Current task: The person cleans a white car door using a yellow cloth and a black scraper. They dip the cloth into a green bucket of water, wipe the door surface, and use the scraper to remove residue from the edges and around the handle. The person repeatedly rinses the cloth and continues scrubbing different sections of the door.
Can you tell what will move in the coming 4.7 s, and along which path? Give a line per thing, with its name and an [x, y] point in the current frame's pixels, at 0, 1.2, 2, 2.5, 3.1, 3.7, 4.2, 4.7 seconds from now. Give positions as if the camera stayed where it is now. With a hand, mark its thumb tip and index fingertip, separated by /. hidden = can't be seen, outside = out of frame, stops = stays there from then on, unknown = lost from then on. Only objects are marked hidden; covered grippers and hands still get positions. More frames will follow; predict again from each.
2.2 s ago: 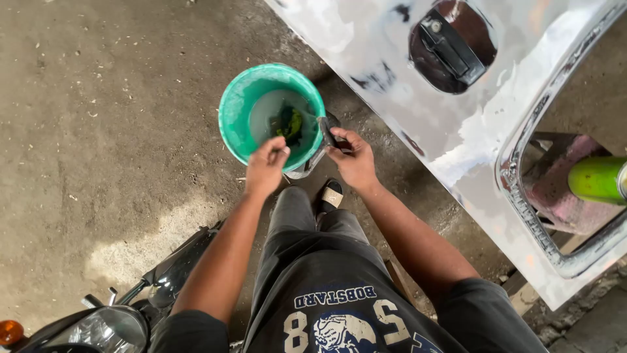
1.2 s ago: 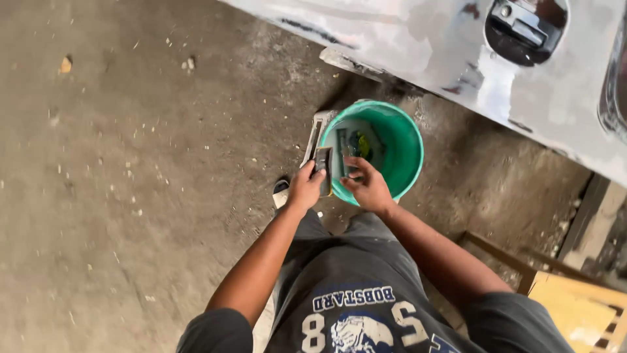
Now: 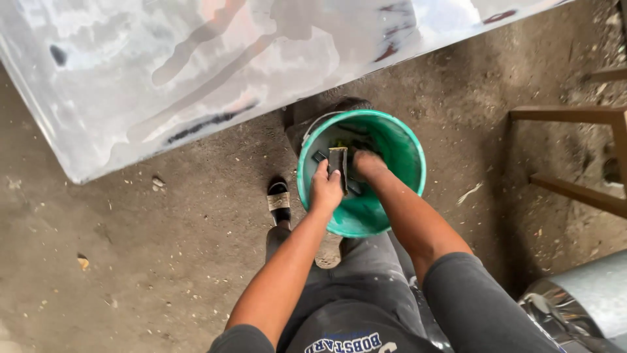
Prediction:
yellow and grey cloth: [353, 153] [342, 128] [298, 15] outside [257, 45] [186, 114] [349, 64] [268, 31]
black rectangular scraper block: [337, 169] [305, 151] [241, 97] [179, 124] [109, 94] [122, 103] [210, 117] [213, 114]
left hand: [337, 171]/[328, 158] [306, 153]/[306, 140] [239, 98]/[233, 82] [177, 125]/[169, 111] [105, 94]/[98, 78] [120, 103]/[113, 85] [208, 116]/[205, 97] [211, 115]/[203, 97]
right hand: [353, 169]/[354, 156] [361, 125]/[360, 112] [283, 38]/outside outside [264, 67]/[282, 25] [159, 152]/[176, 117] [344, 81]/[361, 53] [245, 73]/[247, 31]

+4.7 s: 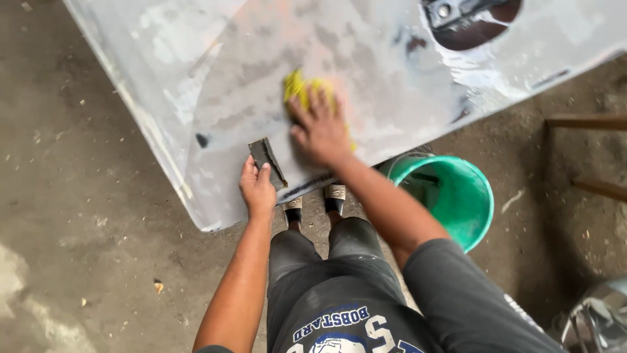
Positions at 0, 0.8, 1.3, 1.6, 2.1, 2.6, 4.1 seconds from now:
yellow and grey cloth: [311, 100] [348, 4] [221, 169] [310, 105] [228, 170] [339, 114] [403, 96]
black rectangular scraper block: [267, 164] [259, 169] [179, 171] [196, 166] [203, 167] [251, 168] [338, 111]
left hand: [267, 165]/[259, 150] [257, 168]/[250, 152] [173, 173]/[168, 160] [191, 167]/[186, 153] [200, 167]/[194, 151] [248, 168]/[246, 151] [416, 166]/[426, 156]
right hand: [293, 129]/[293, 96] [321, 32]/outside [228, 193]/[213, 176] [299, 125]/[305, 99] [231, 193]/[220, 169] [322, 137]/[336, 108] [388, 116]/[398, 91]

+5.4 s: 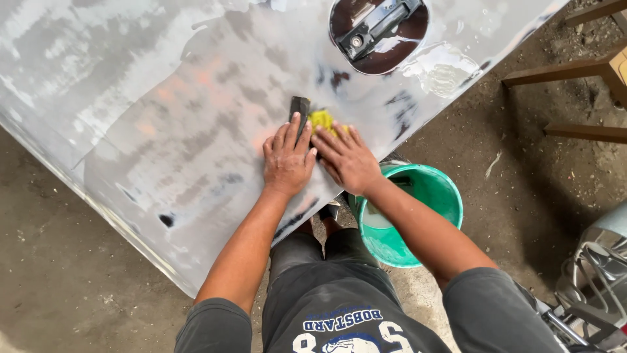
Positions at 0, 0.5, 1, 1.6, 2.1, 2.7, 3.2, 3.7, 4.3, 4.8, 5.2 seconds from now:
yellow and grey cloth: [327, 127] [321, 116] [401, 66] [402, 61] [403, 59] [402, 62] [397, 69] [352, 83] [365, 82] stops
black rectangular scraper block: [298, 118] [293, 117] [325, 109] [349, 119] [297, 57] [354, 154] [293, 98] [257, 74] [325, 135] [321, 124] [326, 69]
left hand: [314, 152]/[307, 122] [307, 143]/[301, 117] [335, 132]/[329, 104] [354, 156]/[353, 118] [341, 91]/[318, 57] [359, 194]/[357, 155] [319, 133]/[303, 98] [290, 102]/[263, 73] [344, 176]/[332, 134] [334, 149]/[318, 113] [342, 115]/[334, 72]
right hand: [326, 154]/[321, 125] [322, 144]/[321, 116] [388, 79]/[397, 55] [391, 78]/[397, 54] [399, 73]/[403, 54] [393, 76]/[399, 57] [383, 90]/[391, 67] [348, 110]/[348, 85] [357, 105]/[361, 82] stops

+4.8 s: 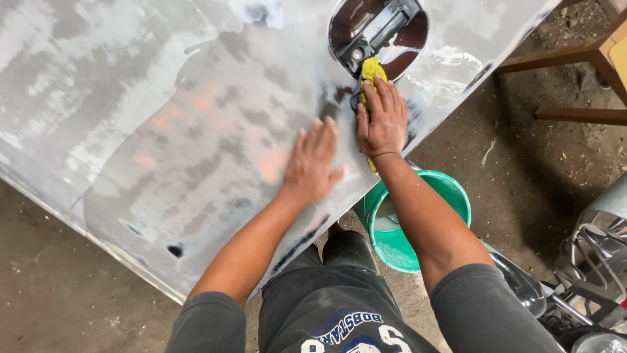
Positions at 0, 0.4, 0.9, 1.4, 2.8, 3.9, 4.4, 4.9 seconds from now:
yellow and grey cloth: [370, 82] [372, 81] [376, 83] [376, 83] [335, 146] [385, 207] [378, 193] [377, 190]
black rectangular scraper block: [324, 126] [330, 67] [332, 80] [280, 62] [299, 167] [368, 232] [373, 225] [377, 220]
left hand: [338, 152]/[322, 114] [346, 115]/[338, 71] [334, 109]/[339, 72] [302, 106]/[287, 65] [302, 190]/[303, 171] [368, 247]/[369, 230] [376, 240]/[373, 222] [379, 237]/[378, 219]
right hand: [362, 107]/[368, 82] [363, 105]/[369, 80] [364, 106]/[371, 81] [365, 108]/[370, 84] [337, 183]/[331, 158] [392, 227]/[401, 208] [377, 204]/[383, 181] [365, 199]/[376, 184]

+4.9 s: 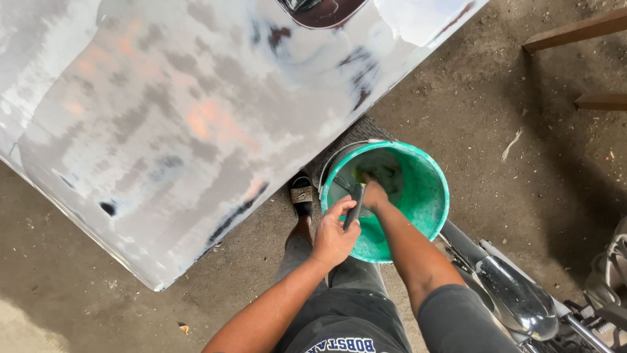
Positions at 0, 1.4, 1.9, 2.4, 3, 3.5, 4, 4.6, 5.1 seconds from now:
yellow and grey cloth: [363, 179] [368, 220] [342, 216] [329, 226] [361, 217] [360, 202] [357, 177] [415, 131] [422, 14]
black rectangular scraper block: [354, 206] [344, 194] hidden hidden [332, 225] [329, 231] [330, 209] [376, 154] [375, 134]
left hand: [356, 223]/[354, 205] [348, 205]/[341, 187] [344, 218]/[347, 208] [320, 227]/[318, 218] [341, 231]/[329, 224] [340, 240]/[321, 227] [344, 219]/[321, 201] [387, 148]/[362, 132] [387, 138]/[361, 127]
right hand: [352, 190]/[364, 174] [387, 223]/[381, 215] [346, 214]/[358, 207] [342, 223]/[350, 213] [374, 212]/[362, 204] [365, 199]/[363, 179] [362, 189]/[358, 172] [470, 93]/[446, 82] [384, 63]/[395, 5]

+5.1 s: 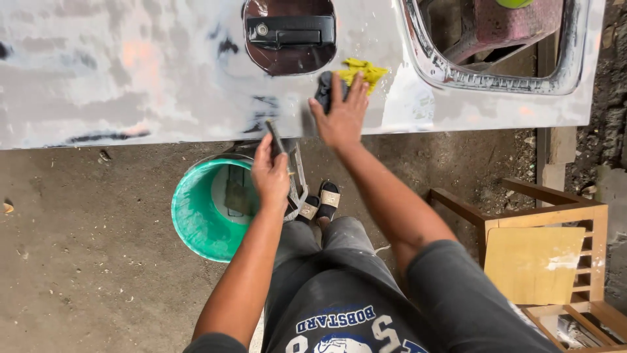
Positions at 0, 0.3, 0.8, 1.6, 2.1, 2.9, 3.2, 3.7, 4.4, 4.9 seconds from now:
yellow and grey cloth: [346, 83] [274, 93] [419, 93] [499, 101] [410, 51] [437, 74] [414, 38] [372, 24] outside outside
black rectangular scraper block: [277, 144] [245, 139] [279, 141] [387, 114] [355, 108] [390, 69] [397, 64] [409, 54] [440, 19] [431, 1]
left hand: [283, 152]/[271, 132] [256, 152]/[239, 131] [289, 154]/[274, 133] [386, 134]/[391, 108] [357, 132]/[359, 109] [396, 95]/[395, 70] [406, 57]/[393, 37] [398, 44]/[378, 15] outside outside
right hand: [309, 98]/[337, 68] [267, 132]/[261, 103] [384, 106]/[408, 81] [482, 122]/[497, 97] [385, 77]/[397, 45] [431, 104]/[430, 77] [416, 64]/[425, 30] [403, 82]/[411, 38] [432, 36]/[438, 16] [429, 14]/outside

